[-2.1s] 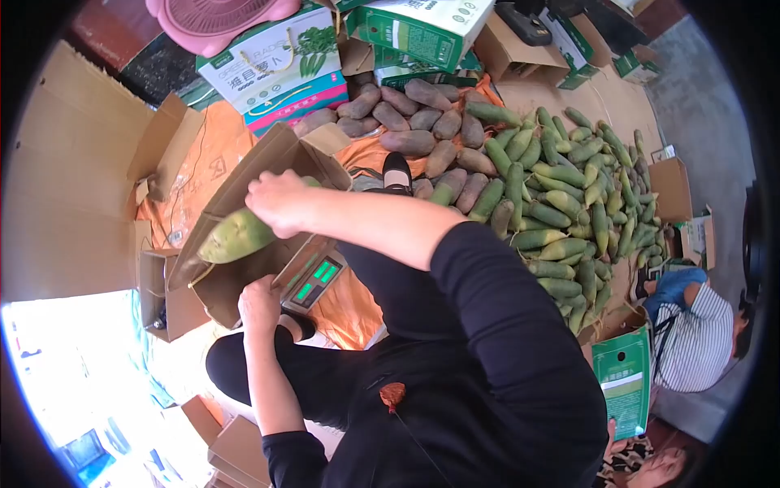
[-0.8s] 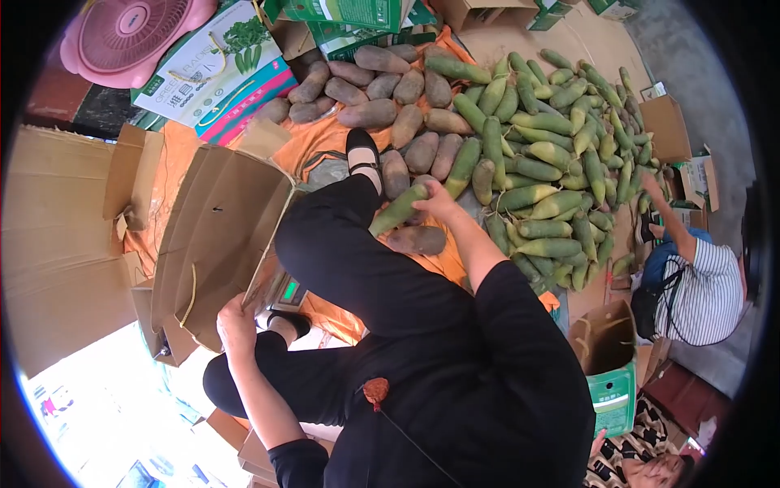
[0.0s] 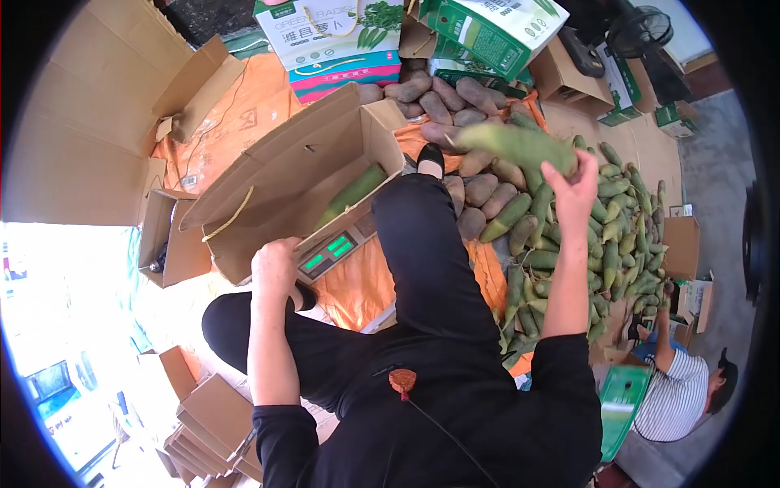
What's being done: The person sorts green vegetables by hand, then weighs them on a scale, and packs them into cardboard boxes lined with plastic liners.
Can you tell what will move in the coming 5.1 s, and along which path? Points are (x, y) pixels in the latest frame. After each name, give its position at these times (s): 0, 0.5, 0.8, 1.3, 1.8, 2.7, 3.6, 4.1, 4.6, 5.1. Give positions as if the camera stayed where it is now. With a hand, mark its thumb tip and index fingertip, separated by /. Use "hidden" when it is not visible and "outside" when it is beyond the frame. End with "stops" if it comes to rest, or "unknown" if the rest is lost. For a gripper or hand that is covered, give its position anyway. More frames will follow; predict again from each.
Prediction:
cardboard box with yellow rope handles: (299, 189) (288, 187) (293, 193) (304, 182) (303, 183) (282, 188) (303, 182) (299, 183) stops
green radish: (518, 146) (301, 166) (346, 174) stops
short brownish green radish: (522, 234) (522, 234) (522, 234) (522, 234) (518, 228) (329, 143) (301, 220) stops
green radish: (540, 210) (540, 210) (540, 210) (540, 210) (540, 210) (540, 210) (540, 210) (541, 204) (524, 232) (518, 169)
right hand: (544, 163)/(566, 150) (321, 152)/(342, 127) (335, 165)/(340, 147) (507, 225)/(517, 218) (517, 235)/(526, 219) (371, 176)/(375, 140) (515, 239)/(517, 237) (531, 223)/(549, 217) (518, 222)/(523, 229) (511, 193)/(519, 170)

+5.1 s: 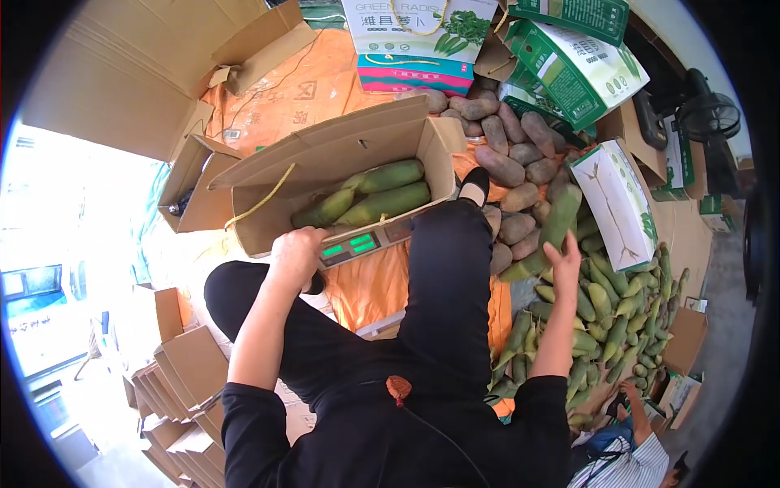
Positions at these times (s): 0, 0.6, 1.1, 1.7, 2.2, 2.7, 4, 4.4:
green radish: (559, 222) (318, 192) (341, 187) stops
green radish: (526, 265) (526, 265) (526, 265) (526, 265) (533, 261) (545, 184) (293, 222) hidden
left hand: (318, 247)/(324, 240) (324, 246)/(325, 241) (327, 251)/(332, 239) (328, 246)/(333, 238) (319, 246)/(330, 235) (322, 248)/(327, 238) (329, 249)/(327, 235) (318, 228)/(313, 218)
right hand: (546, 246)/(560, 226) (345, 200)/(338, 180) (506, 218)/(509, 205) (516, 274)/(527, 280) (528, 256)/(537, 265) (532, 209)/(556, 181) (494, 200)/(495, 178) (500, 255)/(502, 243)

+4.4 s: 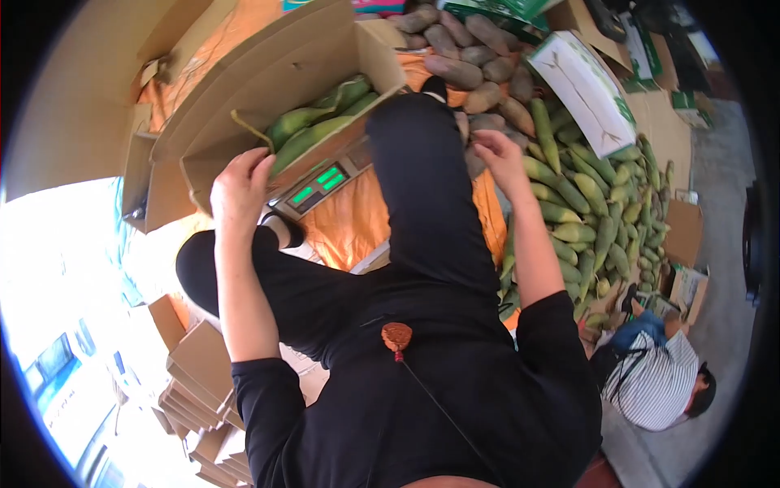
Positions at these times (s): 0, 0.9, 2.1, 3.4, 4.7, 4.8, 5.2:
green radish: hidden (518, 228) (533, 113) (326, 114) stops
green radish: hidden hidden hidden hidden (507, 232) (505, 230) (506, 201)
left hand: (270, 159)/(264, 151) (291, 168)/(282, 158) (283, 189)/(274, 170) (280, 184)/(272, 163) (284, 178)/(275, 162) (287, 180)/(278, 164) (281, 188)/(274, 172)
right hand: (475, 147)/(474, 135) (514, 246)/(513, 240) (546, 116)/(551, 91) (485, 170)/(485, 160) (492, 250)/(503, 251) (492, 246)/(503, 245) (500, 221)/(501, 215)

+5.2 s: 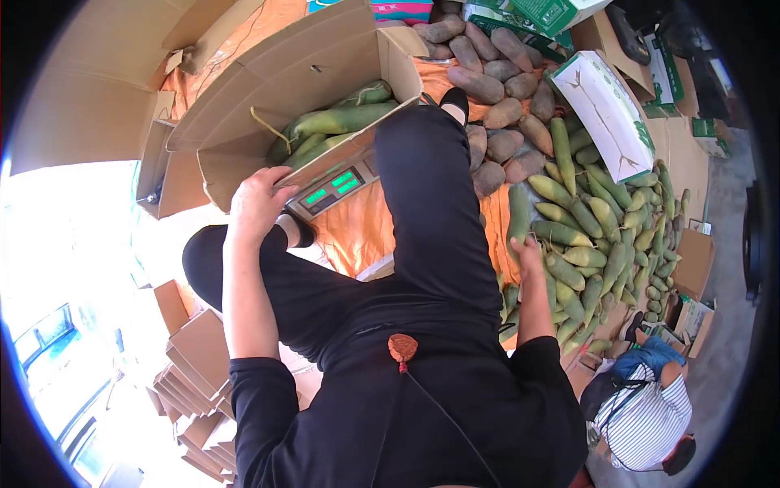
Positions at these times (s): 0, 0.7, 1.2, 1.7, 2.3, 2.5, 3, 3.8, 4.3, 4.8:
cardboard box with yellow rope handles: (299, 107) (290, 116) (294, 117) (296, 115) (297, 112) (298, 110) (281, 105) (181, 273) (255, 337) (244, 346)
green radish: (519, 220) (279, 121) (275, 138) (275, 138) (275, 138) (275, 138) (275, 138) hidden hidden hidden
left hand: (292, 189)/(287, 173) (282, 195)/(277, 180) (271, 181)/(264, 165) (247, 166)/(242, 154) (184, 157)/(169, 155) (218, 173)/(215, 186) (211, 179)/(203, 184) (179, 329)/(178, 330) (202, 352)/(201, 350) (186, 336)/(185, 331)
right hand: (511, 239)/(512, 233) (309, 136)/(296, 105) (374, 48)/(375, 31) (400, 45)/(399, 33) (397, 60)/(413, 48) (412, 78)/(420, 72) (391, 61)/(393, 62) (198, 212)/(200, 213) (211, 278)/(212, 270) (239, 107)/(245, 98)

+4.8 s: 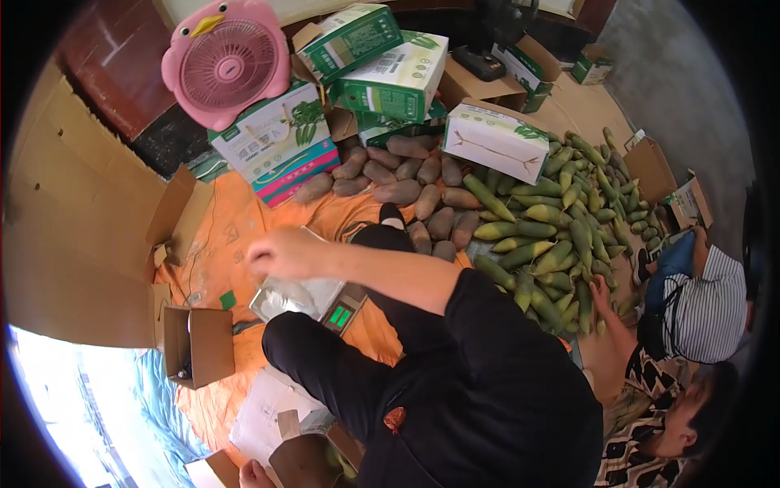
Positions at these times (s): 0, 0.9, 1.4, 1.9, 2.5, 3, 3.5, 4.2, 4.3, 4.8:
green and white printed cardboard box: (496, 140) (496, 141) (480, 139) (474, 146) (456, 175) (472, 185) (319, 87) (259, 244) (261, 250) (286, 282)
left hand: (255, 465)/(252, 463) (253, 314)/(252, 307) (257, 306)/(255, 300) (261, 288)/(260, 283) (271, 279)/(270, 271) (252, 305)/(252, 298) (247, 322)/(244, 316) (250, 332)/(228, 307) (251, 330)/(232, 303) (290, 329)/(285, 322)
right hand: (255, 270)/(255, 266) (530, 148)/(548, 141) (469, 184)/(479, 165) (524, 146)/(543, 137) (488, 184)/(484, 180) (515, 175)/(509, 167) (435, 176)/(429, 160) (322, 243)/(320, 243) (324, 244)/(322, 244) (370, 190)/(362, 182)

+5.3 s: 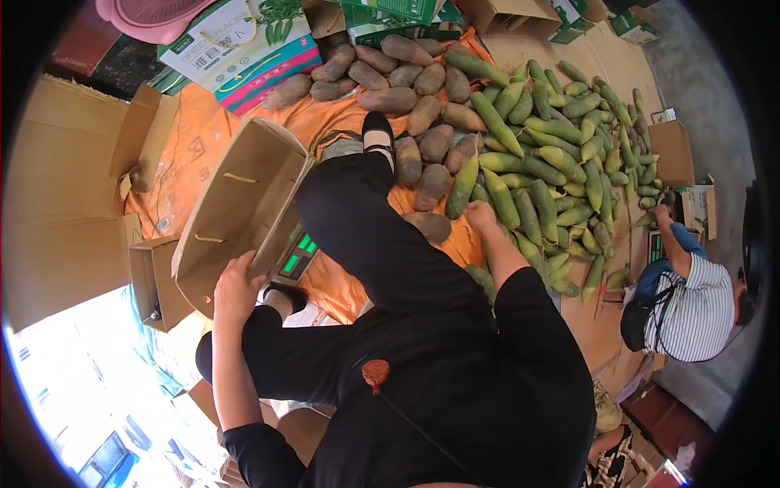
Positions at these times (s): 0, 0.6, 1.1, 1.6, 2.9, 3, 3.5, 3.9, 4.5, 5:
green radish: (463, 185) (463, 185) (456, 189) (443, 136) hidden hidden hidden hidden hidden (286, 203)
green radish: (501, 198) (501, 198) (501, 198) (501, 198) (501, 198) (501, 198) (501, 198) (501, 198) (498, 197) (388, 127)
left hand: (262, 279)/(253, 254) (263, 259)/(261, 255) stops
right hand: (464, 211)/(469, 209) (463, 165)/(484, 153) (465, 158)/(461, 162) (458, 110)/(448, 114) (183, 237)/(178, 222) (211, 193)/(203, 176) (433, 218)/(439, 211) (466, 197)/(478, 189) (490, 216)/(508, 217) (428, 162)/(430, 143)

